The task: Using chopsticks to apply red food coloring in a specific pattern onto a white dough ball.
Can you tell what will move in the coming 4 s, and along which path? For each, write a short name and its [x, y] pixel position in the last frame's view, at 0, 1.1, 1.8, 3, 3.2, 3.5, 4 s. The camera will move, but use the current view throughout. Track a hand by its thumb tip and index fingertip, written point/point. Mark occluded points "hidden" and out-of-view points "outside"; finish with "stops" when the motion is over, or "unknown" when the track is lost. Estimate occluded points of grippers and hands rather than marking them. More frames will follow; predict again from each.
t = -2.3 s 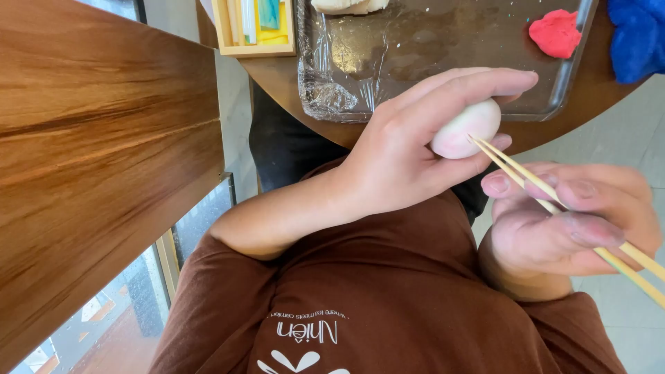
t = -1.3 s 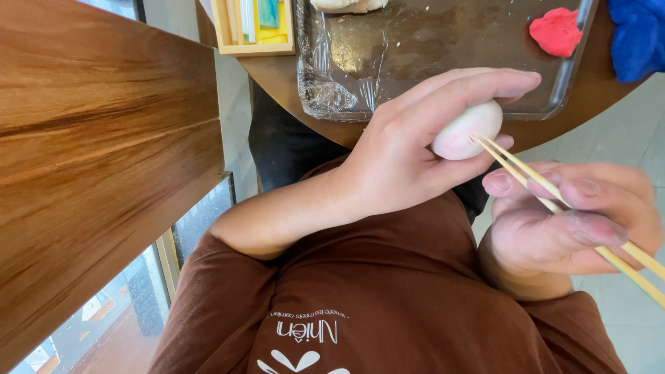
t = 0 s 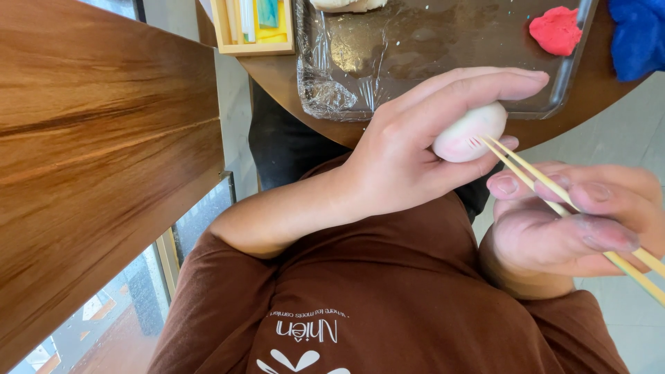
white dough ball: [469, 133] [452, 102] [423, 77] [452, 99] stops
pair of wooden chopsticks: [574, 213] [602, 140] [585, 102] [563, 157] [561, 157] [560, 159] [559, 165]
left hand: [512, 143]/[531, 88] [499, 111]/[504, 56] [470, 95]/[446, 29] [500, 106]/[482, 48] [502, 110]/[486, 51] stops
right hand: [626, 243]/[579, 184] outside/[627, 148] [543, 60]/[525, 102] [660, 180]/[596, 156] [658, 188]/[596, 159] [653, 182]/[587, 159] [623, 178]/[576, 157]

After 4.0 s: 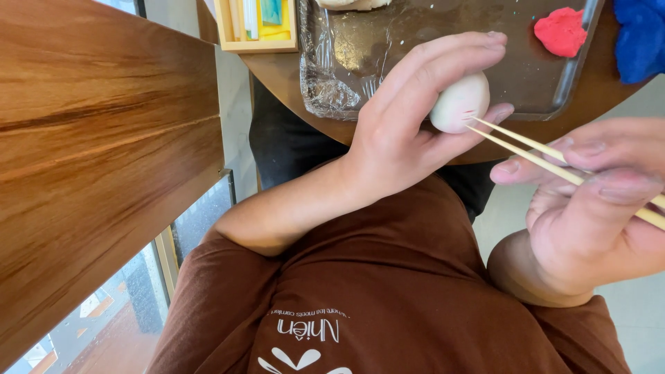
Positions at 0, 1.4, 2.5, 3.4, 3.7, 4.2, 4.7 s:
white dough ball: [460, 103] [459, 97] [465, 106] [466, 107] [464, 107] [470, 113] [470, 114]
left hand: [508, 109]/[494, 53] [509, 115]/[498, 47] [510, 119]/[509, 55] [508, 116]/[510, 56] [511, 122]/[509, 53] [518, 138]/[520, 61] [516, 138]/[519, 64]
right hand: [634, 181]/[583, 160] [655, 201]/[603, 155] [627, 185]/[577, 163] [634, 169]/[578, 160] [645, 203]/[584, 173] [623, 201]/[574, 168] [619, 194]/[568, 162]

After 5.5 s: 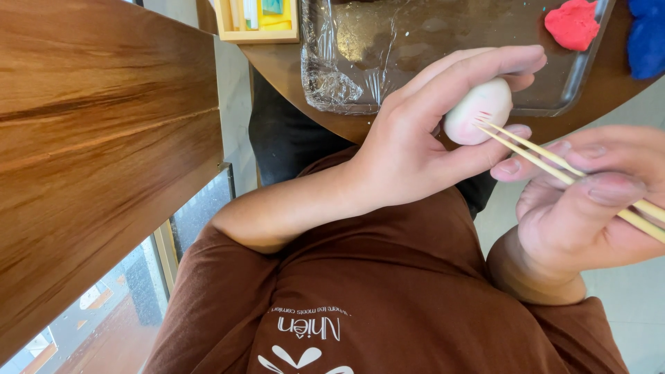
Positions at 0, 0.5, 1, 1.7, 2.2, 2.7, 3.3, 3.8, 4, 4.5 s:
white dough ball: [478, 111] [461, 97] [481, 128] [529, 182] [415, 51] [472, 89] [487, 106] stops
pair of wooden chopsticks: [572, 175] [595, 146] [607, 123] [592, 119] [610, 98] [609, 130] [594, 157] stops
left hand: [525, 135]/[531, 56] [513, 113]/[513, 41] [523, 153]/[535, 77] [574, 223]/[618, 148] [443, 64]/[436, 3] [500, 118]/[496, 34] [508, 134]/[519, 56] stops
right hand: [627, 186]/[576, 161] [631, 134]/[608, 146] [593, 91]/[576, 100] [520, 119]/[531, 99] [539, 52]/[529, 80] [662, 127]/[643, 132] [649, 166]/[636, 168] [655, 159]/[630, 162] [650, 161]/[635, 164] [649, 164]/[638, 171]

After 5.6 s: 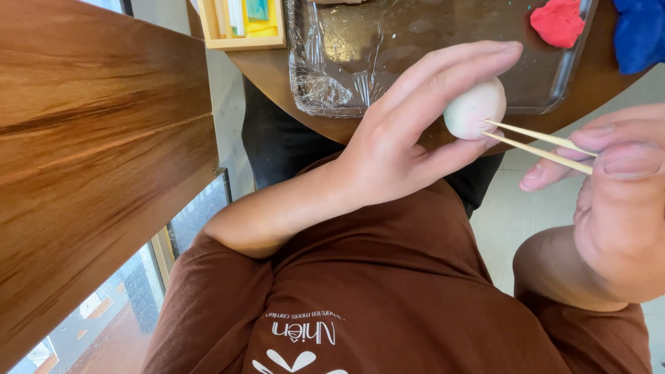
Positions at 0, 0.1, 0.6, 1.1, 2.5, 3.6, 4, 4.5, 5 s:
white dough ball: [475, 109] [476, 109] [476, 112] [476, 114] [479, 119] [478, 121] [479, 124] stops
pair of wooden chopsticks: [575, 155] [574, 155] [575, 157] [576, 159] [574, 164] [572, 166] [572, 169] stops
left hand: [496, 133]/[507, 59] [495, 132]/[507, 60] [496, 137]/[507, 65] [495, 136]/[506, 67] [501, 137]/[512, 74] [500, 138]/[511, 79] [500, 143]/[511, 81] stops
right hand: [630, 160]/[610, 173] [629, 162]/[611, 173] [623, 166]/[614, 167] [626, 165]/[618, 166] [637, 171]/[612, 170] [625, 175]/[604, 169] [622, 177]/[613, 177] [631, 176]/[601, 171] [623, 178]/[614, 180]

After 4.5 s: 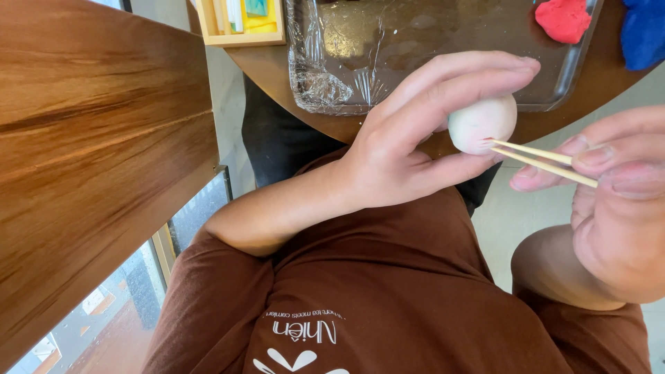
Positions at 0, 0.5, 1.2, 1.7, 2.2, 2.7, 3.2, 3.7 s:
left hand: [504, 142]/[517, 80] [503, 145]/[521, 81] [507, 152]/[526, 83] [508, 150]/[528, 84] [511, 157]/[528, 86] [511, 158]/[522, 83] [509, 160]/[523, 82] [506, 167]/[518, 75]
right hand: [639, 176]/[607, 170] [630, 178]/[621, 179] [632, 177]/[624, 176] [645, 169]/[601, 160] [645, 175]/[619, 168] outside/[609, 168] outside/[613, 168] outside/[616, 167]

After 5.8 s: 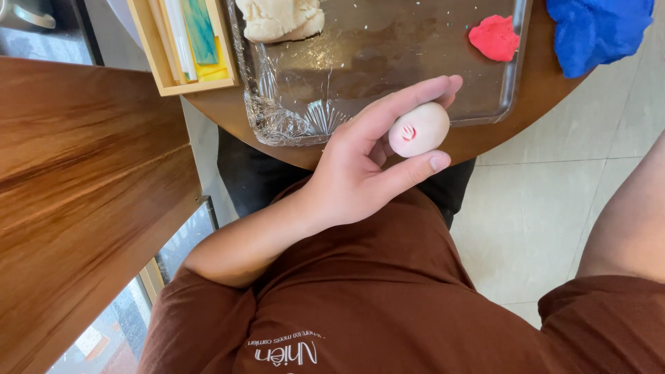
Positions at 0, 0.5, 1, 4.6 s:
white dough ball: [419, 130] [412, 136] [405, 131] [412, 157]
left hand: [445, 163]/[443, 83] [442, 167]/[438, 90] [437, 160]/[414, 77] [440, 172]/[435, 117]

